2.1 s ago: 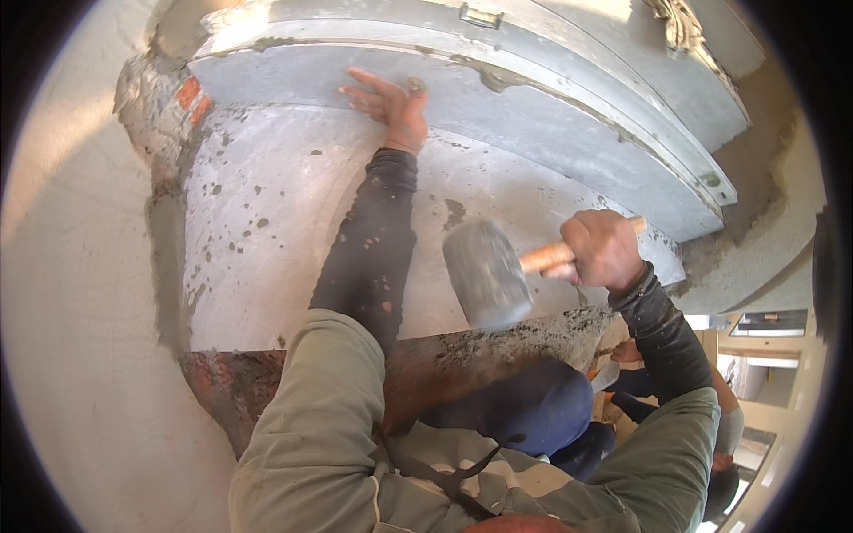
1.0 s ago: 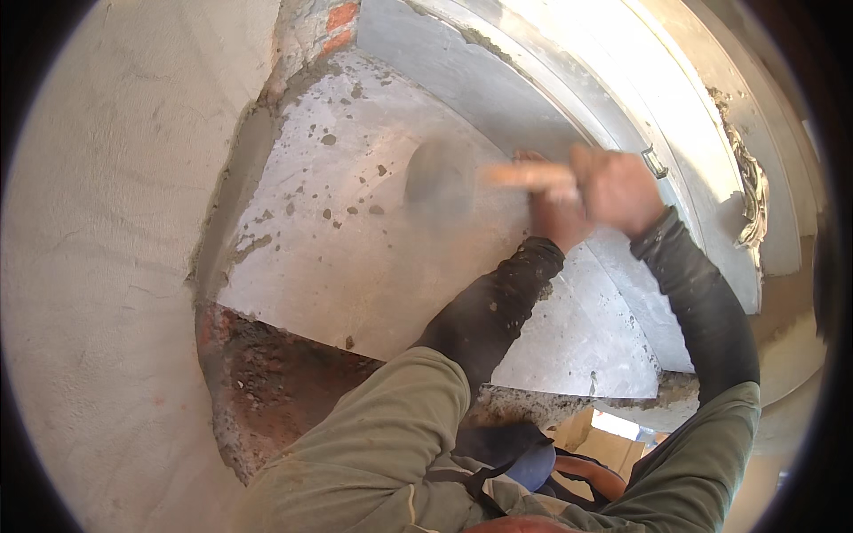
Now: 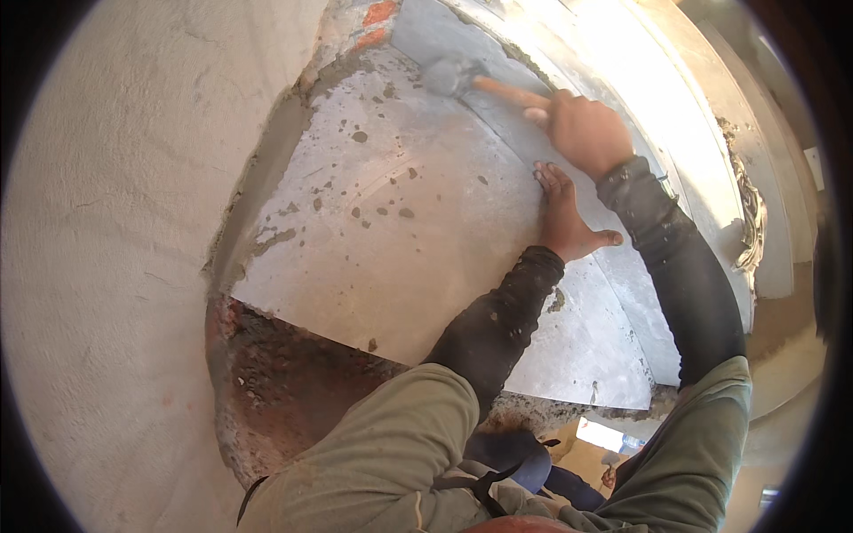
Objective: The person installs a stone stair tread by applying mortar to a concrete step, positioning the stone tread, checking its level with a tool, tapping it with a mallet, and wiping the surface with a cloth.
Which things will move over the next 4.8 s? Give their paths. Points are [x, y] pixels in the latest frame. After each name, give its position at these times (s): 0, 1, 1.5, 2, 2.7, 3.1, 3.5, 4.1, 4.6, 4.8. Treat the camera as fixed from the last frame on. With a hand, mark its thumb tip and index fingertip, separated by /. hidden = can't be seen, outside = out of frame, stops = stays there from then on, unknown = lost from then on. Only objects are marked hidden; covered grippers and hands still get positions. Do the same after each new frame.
rubber mallet with wooden handle: [476, 83] [410, 159] [472, 131] [449, 166] [576, 431] [568, 437] [632, 363] [638, 446] [641, 364] [638, 413]
left hand: [610, 212]/[591, 190] [604, 226]/[585, 175] [601, 208]/[574, 167] [573, 193]/[565, 161] [605, 182]/[540, 162] [589, 176]/[527, 163] [588, 176]/[533, 163] [563, 139]/[507, 116] [558, 125]/[508, 90] [560, 135]/[510, 99]
right hand: [504, 136]/[540, 125] [489, 171]/[525, 146] [540, 163]/[574, 156] [525, 199]/[565, 179] [617, 418]/[644, 411] [606, 415]/[633, 401] [643, 386]/[653, 395] [633, 433]/[628, 425] [626, 359]/[611, 362] [627, 411]/[616, 404]

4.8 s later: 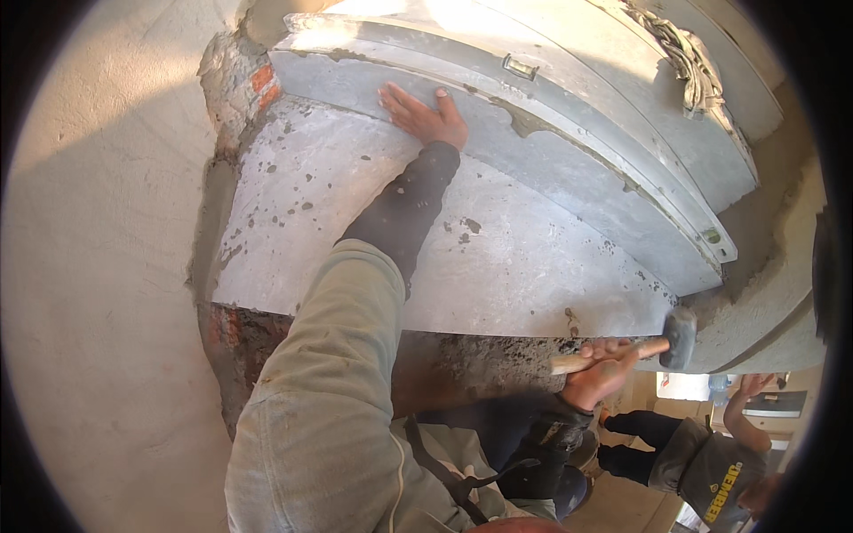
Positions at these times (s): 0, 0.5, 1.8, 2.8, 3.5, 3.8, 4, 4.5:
rubber mallet with wooden handle: [656, 346] [658, 349] [654, 281] [601, 287] [592, 259] [563, 328] [513, 287] [581, 267]
left hand: [441, 91]/[386, 86] [388, 75]/[343, 74] [441, 70]/[397, 89] [517, 144]/[428, 101] [517, 142]/[428, 98] [511, 137]/[428, 96] [498, 142]/[421, 102] [505, 133]/[430, 94]
right hand: [641, 347]/[625, 342] [647, 336]/[634, 337] [634, 262]/[618, 256] [622, 268]/[648, 264] [610, 273]/[640, 260] [586, 319]/[612, 279] [550, 305]/[589, 279] [602, 274]/[635, 252]

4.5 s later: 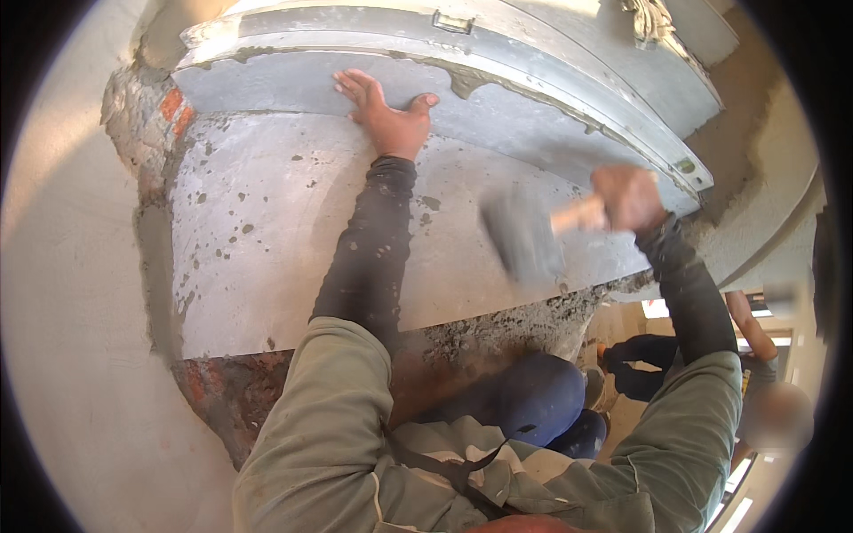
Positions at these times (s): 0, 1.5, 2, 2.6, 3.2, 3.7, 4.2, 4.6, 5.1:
rubber mallet with wooden handle: [550, 221] [600, 251] [594, 276] [590, 245] [495, 236] [300, 154] [290, 228] [241, 133] [212, 222]
left hand: [437, 97]/[347, 73] [425, 94]/[344, 85] [476, 116]/[380, 107] [482, 114]/[389, 104] [499, 112]/[389, 103] [428, 79]/[336, 91] [418, 87]/[345, 88] [421, 87]/[376, 76] [408, 101]/[385, 81]
right hand: [576, 224]/[605, 194] [620, 269]/[640, 261] [611, 285]/[636, 276] [621, 267]/[636, 258] [579, 283]/[603, 256] [375, 140]/[414, 99] [327, 160]/[348, 108] [272, 117]/[306, 74] [256, 176]/[278, 137]

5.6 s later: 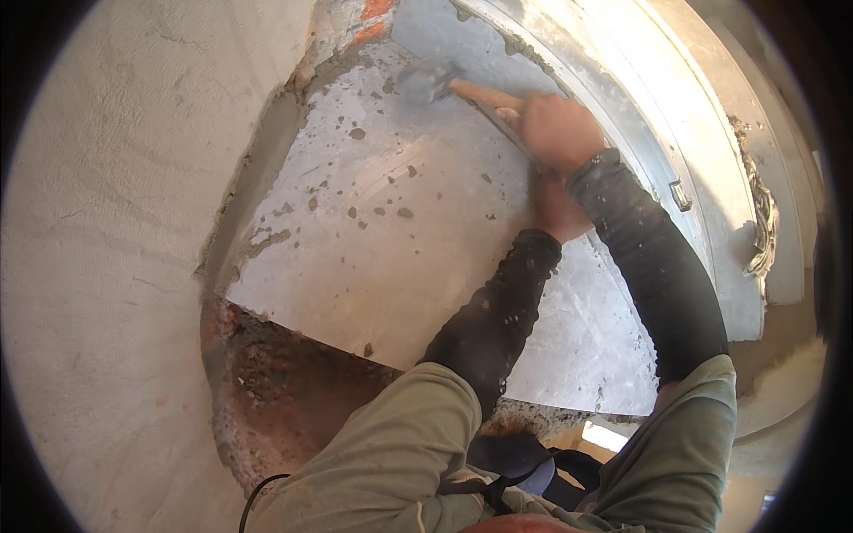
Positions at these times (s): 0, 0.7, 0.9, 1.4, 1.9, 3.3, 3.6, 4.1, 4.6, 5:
rubber mallet with wooden handle: [454, 87] [538, 146] [604, 350] [618, 334] [618, 334] [644, 326] [629, 340] [601, 368] [623, 345] [603, 399]
left hand: [608, 203]/[591, 160] [603, 207]/[561, 143] [597, 204]/[533, 133] [570, 182]/[508, 125] [604, 214]/[544, 141] [614, 228]/[556, 164] [619, 229]/[558, 163] [613, 219]/[550, 153] [604, 214]/[543, 153] [602, 214]/[543, 151]
right hand: [487, 124]/[519, 118] [582, 220]/[590, 235] [601, 384]/[613, 383] [661, 384]/[671, 384] [655, 407]/[662, 404] [631, 366]/[652, 364] [632, 360]/[656, 359] [614, 380]/[640, 370] [631, 367]/[653, 369] [620, 396]/[640, 387]

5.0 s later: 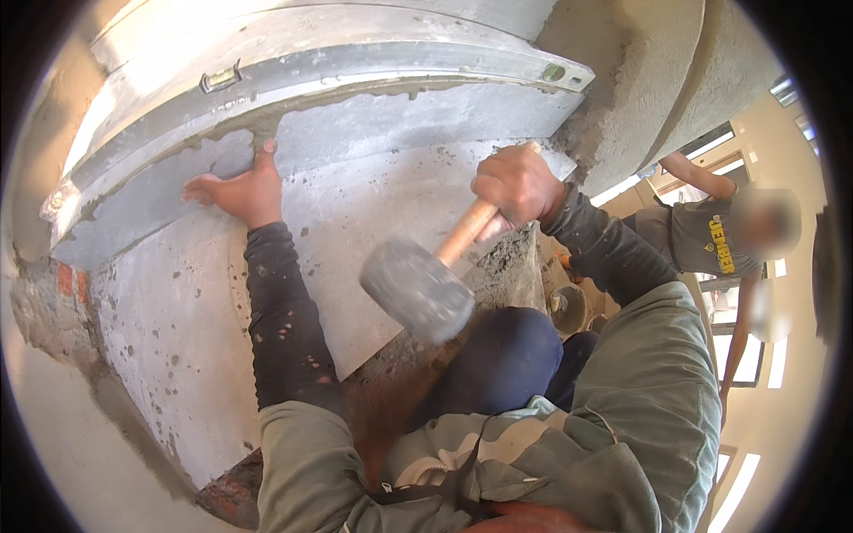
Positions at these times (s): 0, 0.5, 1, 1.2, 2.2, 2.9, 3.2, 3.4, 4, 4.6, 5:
rubber mallet with wooden handle: [444, 259] [483, 190] [173, 335] [128, 339] [108, 258] [407, 242] [397, 239] [409, 233] [304, 238] [96, 301] [88, 278]
left hand: [270, 140]/[187, 188] [276, 136]/[200, 168] [244, 145]/[186, 187] [239, 145]/[181, 170] [209, 153]/[172, 167] [192, 173]/[161, 203] [132, 220]/[120, 227] [82, 268]/[81, 279] [155, 188]/[124, 235] [158, 184]/[137, 191] [154, 184]/[133, 188]
right hand: [469, 226]/[490, 185] [503, 232]/[511, 244] [223, 281]/[207, 223] [127, 277]/[118, 245] [120, 243]/[128, 209] [477, 255]/[499, 258] [462, 253]/[483, 257] [467, 259]/[482, 259] [373, 267]/[398, 251] [105, 265]/[109, 242] [103, 253]/[109, 235]

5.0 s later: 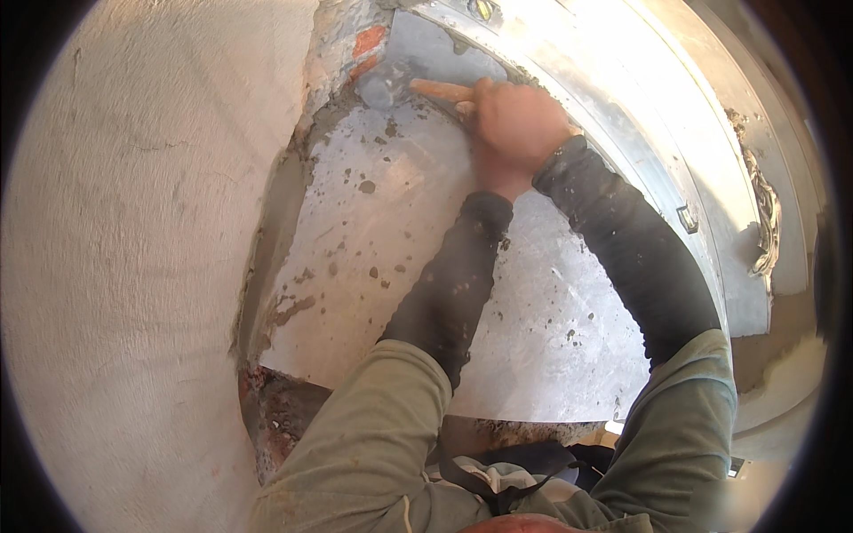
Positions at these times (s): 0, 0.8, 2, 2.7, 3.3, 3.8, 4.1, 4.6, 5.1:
rubber mallet with wooden handle: [413, 85] [584, 360] [637, 394] [640, 378] [644, 390] stops
metal trowel: hidden hidden hidden hidden hidden [533, 521] [533, 521] [527, 511] [509, 496]
left hand: [544, 139]/[517, 107] [544, 150]/[470, 106] [623, 251]/[571, 202] [631, 264]/[579, 207] [486, 494]/[502, 464] [545, 482]/[532, 466] [560, 478]/[585, 450] [568, 368]/[605, 354] [562, 377]/[598, 367]
right hand: [475, 110]/[492, 109] [593, 399]/[605, 400] [646, 406]/[657, 401] [633, 402]/[637, 410] [583, 498]/[599, 495] outside [489, 522]/[484, 521] [509, 494]/[503, 495] [521, 483]/[517, 484]

